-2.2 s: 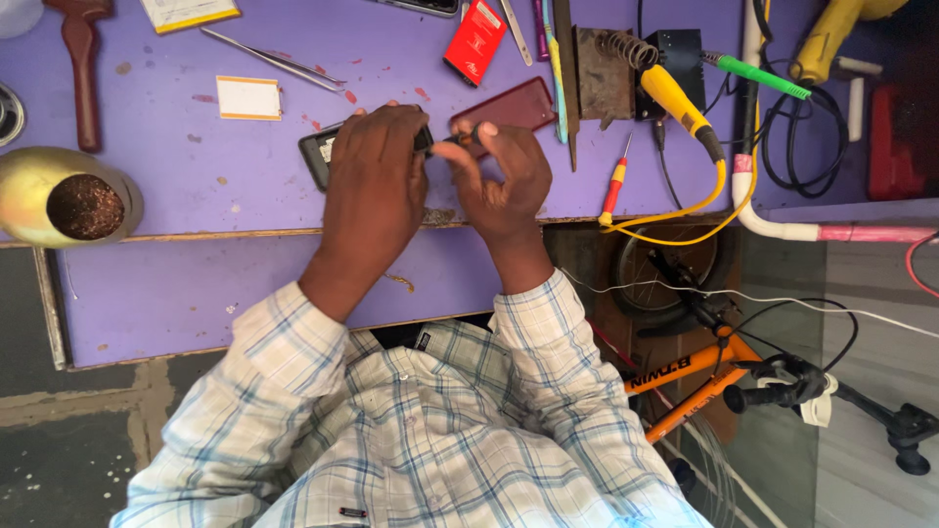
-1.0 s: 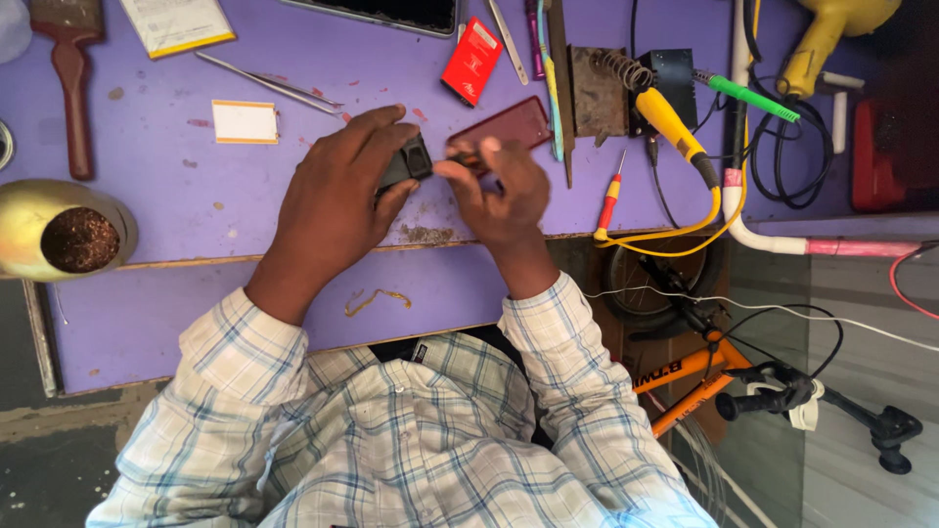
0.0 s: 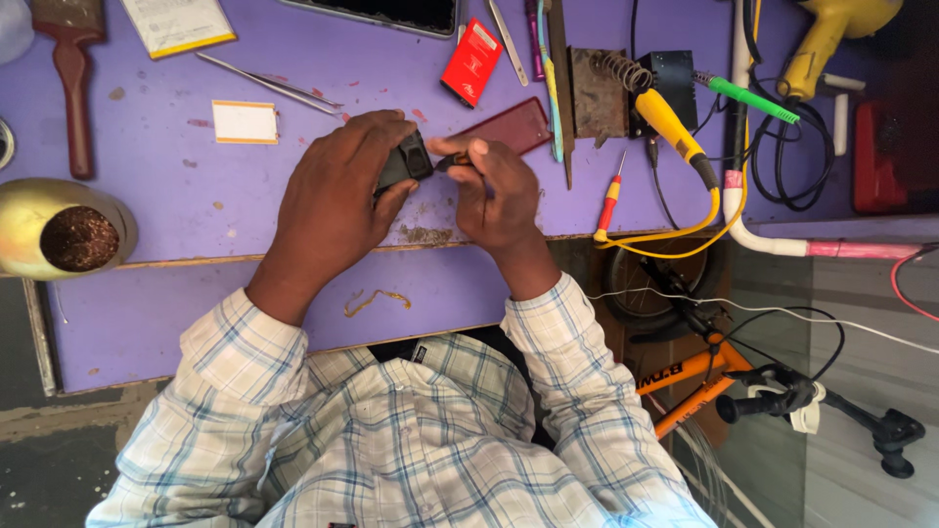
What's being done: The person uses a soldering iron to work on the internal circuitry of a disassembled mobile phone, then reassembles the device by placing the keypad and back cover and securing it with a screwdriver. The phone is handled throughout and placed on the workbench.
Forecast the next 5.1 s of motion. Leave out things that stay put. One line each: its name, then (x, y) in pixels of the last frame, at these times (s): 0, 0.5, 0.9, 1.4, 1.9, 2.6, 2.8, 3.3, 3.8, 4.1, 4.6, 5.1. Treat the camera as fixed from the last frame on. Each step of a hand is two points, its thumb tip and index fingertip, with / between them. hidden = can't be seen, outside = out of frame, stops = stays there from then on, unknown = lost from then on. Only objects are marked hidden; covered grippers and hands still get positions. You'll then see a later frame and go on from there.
black mobile phone: (405, 161) (400, 163) (400, 164) (427, 182) (427, 182) (427, 182) (427, 182) (440, 209) (447, 207) (449, 208) (448, 206) (448, 193)
black and orange precision screwdriver: (458, 160) (452, 156) (464, 156) (502, 147) (500, 141) (497, 142) (496, 145) (498, 149) (497, 149) (492, 149) (473, 142) (475, 131)
left hand: (413, 192)/(410, 127) (413, 192)/(407, 125) (412, 190)/(403, 119) (409, 65)/(403, 70) (402, 54)/(401, 54) (415, 136)/(418, 130) (413, 146)/(424, 138) (440, 179)/(427, 166) (444, 178)/(432, 162) (442, 176)/(429, 163) (432, 172)/(429, 157) (404, 179)/(434, 156)
right hand: (454, 168)/(476, 143) (444, 167)/(472, 136) (436, 169)/(487, 142) (487, 157)/(542, 127) (488, 150)/(539, 111) (483, 151)/(540, 114) (485, 154)/(540, 118) (486, 161)/(541, 129) (482, 160)/(538, 130) (477, 159)/(533, 127) (454, 157)/(509, 114) (457, 145)/(510, 105)

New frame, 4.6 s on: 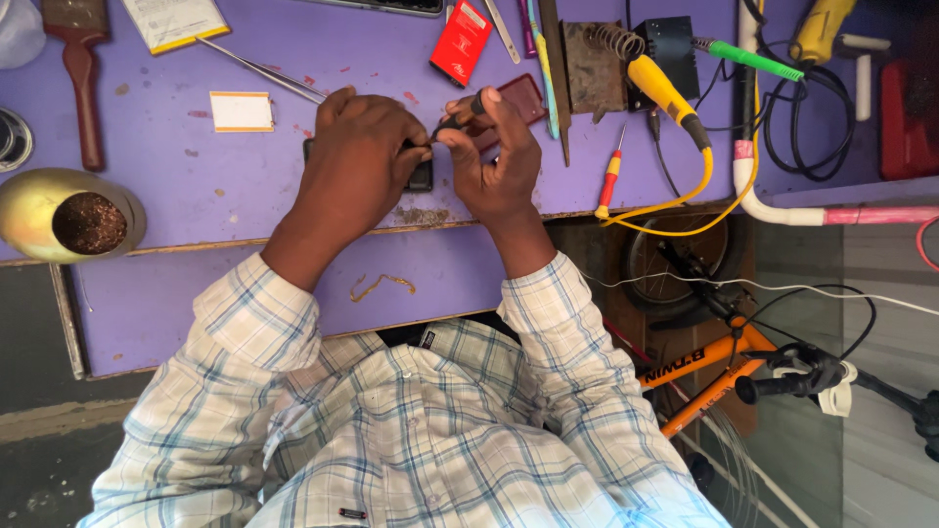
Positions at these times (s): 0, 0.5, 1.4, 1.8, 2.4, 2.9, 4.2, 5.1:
black mobile phone: (418, 176) (419, 163) (411, 160) (406, 145) (399, 144) (396, 144) (370, 170) (282, 223)
black and orange precision screwdriver: (458, 119) (461, 105) (445, 110) (444, 101) (428, 105) (427, 112) (445, 107) (281, 82)
left hand: (423, 154)/(418, 139) (396, 163)/(424, 137) (403, 160)/(420, 133) (417, 179)/(408, 147) (418, 182)/(405, 151) (416, 183)/(406, 151) (385, 207)/(373, 144) (321, 181)/(347, 163)
right hand: (441, 136)/(491, 87) (445, 124)/(493, 79) (443, 129)/(470, 78) (453, 116)/(477, 72) (447, 128)/(469, 99) (432, 135)/(450, 93) (462, 116)/(504, 104) (435, 92)/(461, 2)

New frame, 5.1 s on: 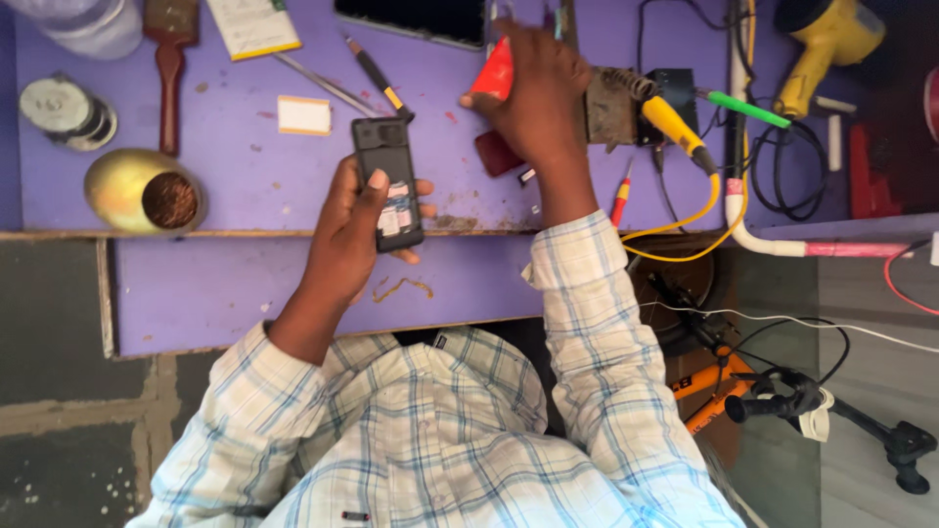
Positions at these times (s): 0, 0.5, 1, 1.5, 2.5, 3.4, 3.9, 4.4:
black mobile phone: (387, 183) (402, 192) (401, 208) (374, 210) (396, 222) (402, 181) (406, 228) (441, 269)
red phone battery: (494, 72) (426, 196) (402, 219) (376, 219) (394, 235) hidden hidden hidden
maroon phone back cover: (499, 151) (499, 151) (499, 151) (506, 141) (426, 200) (392, 237) (396, 223) (431, 263)
left hand: (376, 170)/(394, 159) (362, 180)/(414, 169) (374, 190)/(413, 185) (367, 196)/(385, 190) (345, 210)/(413, 202) (406, 233)/(409, 208) (411, 238)/(416, 213) (453, 284)/(454, 256)
right hand: (469, 108)/(502, 33) (433, 191)/(449, 159) (401, 217)/(408, 177) (465, 182)/(517, 128) (487, 171)/(502, 145) (434, 280)/(428, 294) (434, 271)/(440, 294) (447, 203)/(470, 229)

